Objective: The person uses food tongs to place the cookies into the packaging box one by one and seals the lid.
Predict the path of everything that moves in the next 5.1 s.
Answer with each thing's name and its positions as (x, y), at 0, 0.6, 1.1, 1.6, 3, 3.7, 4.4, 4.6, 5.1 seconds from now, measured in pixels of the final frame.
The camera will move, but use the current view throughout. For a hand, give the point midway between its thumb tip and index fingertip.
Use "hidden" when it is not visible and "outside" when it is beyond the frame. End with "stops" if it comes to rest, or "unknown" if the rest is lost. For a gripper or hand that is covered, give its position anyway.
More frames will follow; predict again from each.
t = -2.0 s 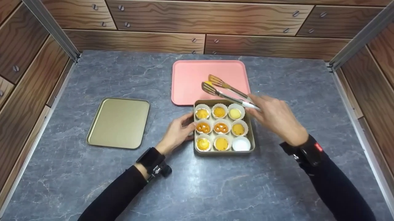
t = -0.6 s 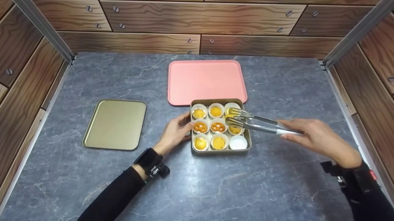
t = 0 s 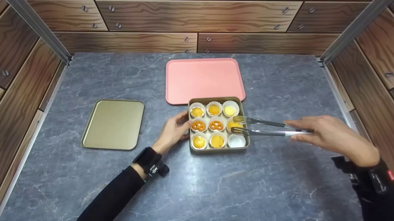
metal food tongs: (274, 128) (277, 134) (273, 131) (272, 132) (280, 107) (278, 111) stops
round yellow cookie: (236, 126) (237, 136) (237, 140) stops
left hand: (196, 119) (196, 119) (196, 119) (196, 119) (196, 119) (196, 119) (196, 119) (195, 119) (155, 110)
right hand: (292, 134) (291, 138) (285, 134) (284, 135) (287, 115) (284, 120) (284, 124) (285, 120) (271, 118)

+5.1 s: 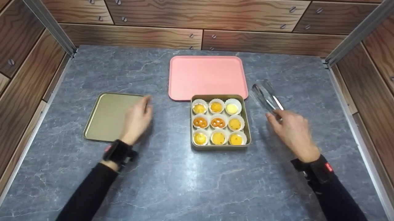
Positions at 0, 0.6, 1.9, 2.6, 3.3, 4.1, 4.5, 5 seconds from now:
square gold tin lid: (116, 117) (116, 118) (151, 85) (212, 96) (214, 111) (221, 107) (220, 114) (221, 117)
left hand: (157, 105) (104, 110) (137, 92) (186, 101) (198, 111) (196, 103) (198, 109) (199, 114)
right hand: (273, 117) (269, 116) (255, 117) (244, 102) (243, 106) (252, 108) (250, 114) (251, 116)

